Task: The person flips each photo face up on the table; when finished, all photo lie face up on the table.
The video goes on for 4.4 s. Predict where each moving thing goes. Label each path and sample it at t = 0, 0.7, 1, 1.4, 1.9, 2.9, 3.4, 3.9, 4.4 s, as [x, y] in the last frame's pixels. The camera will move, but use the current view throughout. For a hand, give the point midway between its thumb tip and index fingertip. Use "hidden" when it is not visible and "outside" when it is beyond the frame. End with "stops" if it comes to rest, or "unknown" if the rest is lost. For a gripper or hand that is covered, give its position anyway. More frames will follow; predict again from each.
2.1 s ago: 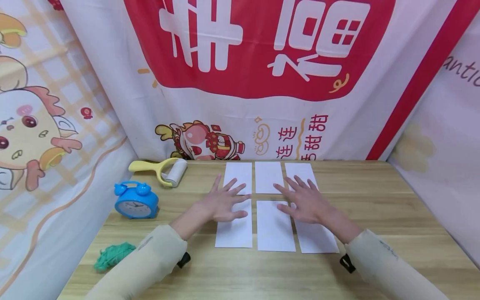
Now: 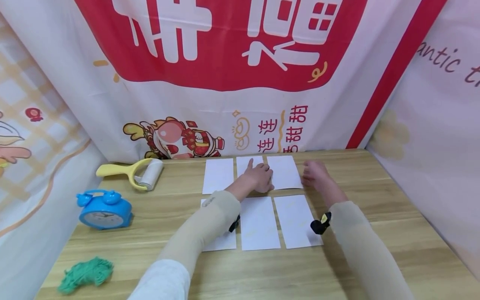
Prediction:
family portrait photo: [284, 172] [284, 172] [284, 172] [285, 172] [285, 172] [303, 169] [293, 170] [286, 171] [287, 176]
right hand: [303, 163] [302, 162] [302, 162] [303, 161] [302, 163] [314, 157] [292, 157] unknown

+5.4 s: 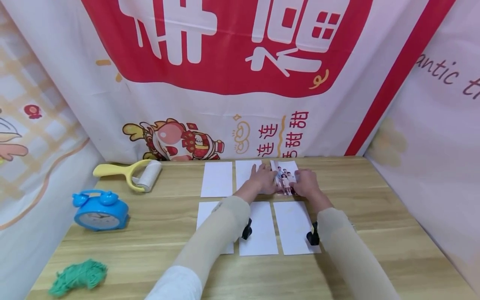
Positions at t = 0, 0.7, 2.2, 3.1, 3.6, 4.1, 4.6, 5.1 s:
noodle bowl photo: [246, 173] [246, 173] [246, 173] [250, 174] [263, 171] [255, 176] [246, 165] [253, 172]
left hand: [276, 179] [276, 175] [236, 179] [239, 181] [248, 160] [247, 158] [238, 163] [238, 167]
right hand: [288, 177] [290, 174] [262, 168] [261, 175] [274, 168] [258, 168] [245, 170] [263, 172]

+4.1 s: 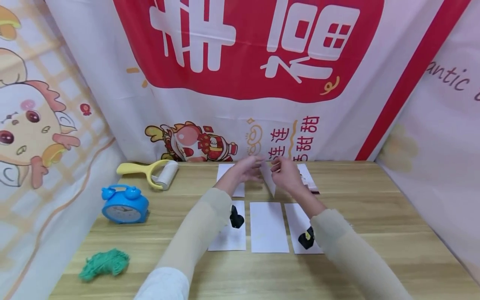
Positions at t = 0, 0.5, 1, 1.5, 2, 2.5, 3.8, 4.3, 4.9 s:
noodle bowl photo: [268, 176] [259, 166] [265, 173] [268, 177] [267, 177] [266, 177] stops
left hand: [259, 159] [250, 164] [250, 168] [252, 168] [260, 183] [258, 182] [218, 179] [217, 179] unknown
right hand: [270, 169] [258, 171] [274, 173] [276, 179] [271, 182] [268, 186] [240, 170] [246, 170] [238, 179]

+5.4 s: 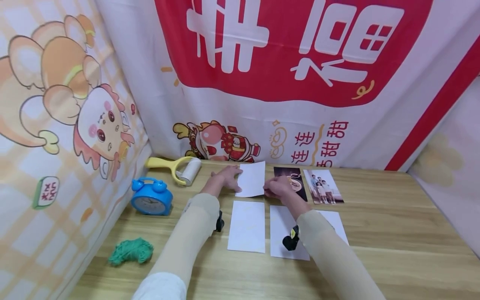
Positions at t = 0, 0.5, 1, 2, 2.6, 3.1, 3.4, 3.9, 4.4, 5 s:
pink sunset silhouette photo: [251, 179] [264, 173] [255, 174] [249, 174] [249, 179] stops
left hand: [239, 179] [242, 168] [241, 155] [232, 165] [236, 169] [240, 179] [240, 178] [282, 186] [317, 234] [321, 235]
right hand: [260, 185] [271, 176] [255, 170] [249, 170] [246, 185] [246, 185] [247, 183] [298, 173] [339, 196] [344, 207]

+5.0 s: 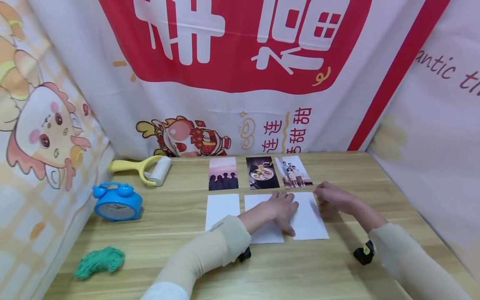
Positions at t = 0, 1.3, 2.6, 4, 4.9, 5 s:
blue-toned photo: [308, 216] [314, 208] [305, 210] [315, 216] stops
left hand: [292, 219] [303, 202] [290, 192] [297, 214] [251, 218] [251, 218]
right hand: [312, 191] [317, 187] [299, 197] [304, 205] [270, 195] [270, 195]

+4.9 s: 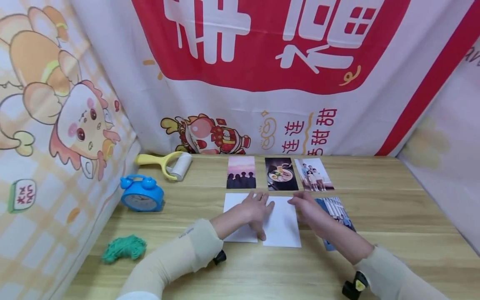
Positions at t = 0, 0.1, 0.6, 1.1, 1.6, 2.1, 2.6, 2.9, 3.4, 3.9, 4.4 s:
dark steak dish photo: [281, 222] [281, 222] [281, 222] [282, 220] [290, 218] [287, 214] [279, 215] [280, 216] [284, 221] [286, 222] [288, 222]
left hand: [267, 219] [267, 219] [267, 220] [267, 220] [281, 213] [285, 193] [280, 190] [274, 193] [272, 202] [269, 218] [272, 219]
right hand: [288, 197] [288, 197] [292, 195] [294, 198] [297, 196] [290, 193] [283, 201] [280, 204] [276, 216] [280, 222] [282, 222]

